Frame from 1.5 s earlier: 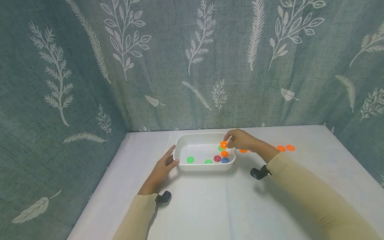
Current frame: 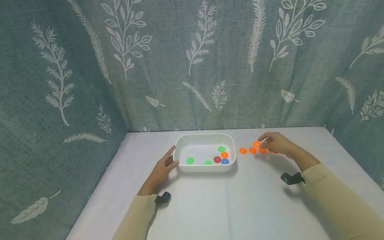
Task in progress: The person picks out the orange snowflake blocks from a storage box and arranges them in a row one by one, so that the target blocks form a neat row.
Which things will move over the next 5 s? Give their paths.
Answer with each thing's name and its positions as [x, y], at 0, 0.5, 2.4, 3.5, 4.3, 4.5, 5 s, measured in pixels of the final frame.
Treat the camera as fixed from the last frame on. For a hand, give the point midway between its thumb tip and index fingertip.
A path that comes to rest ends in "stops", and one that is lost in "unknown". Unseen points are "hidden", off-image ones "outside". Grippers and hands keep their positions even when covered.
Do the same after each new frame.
orange snowflake block: [257, 144] [270, 147] hidden hidden [300, 151] stops
right hand: [253, 144] [266, 146] unknown

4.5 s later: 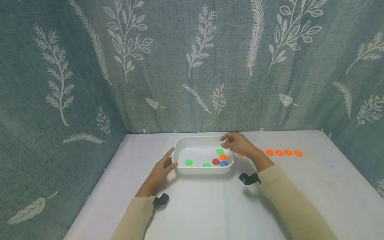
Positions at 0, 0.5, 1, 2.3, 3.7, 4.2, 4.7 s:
orange snowflake block: [223, 157] [223, 157] [223, 157] [209, 157] [205, 152] [210, 149] [218, 147]
right hand: [216, 143] [204, 148] [201, 151] [206, 158] [200, 151] [204, 149] [213, 147]

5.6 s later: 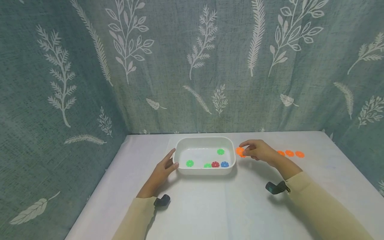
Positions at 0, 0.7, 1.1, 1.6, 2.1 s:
orange snowflake block: [240, 151] [262, 152] [274, 152] [289, 152] [301, 153]
right hand: [235, 150] [257, 150] [269, 150] [285, 150] [296, 151]

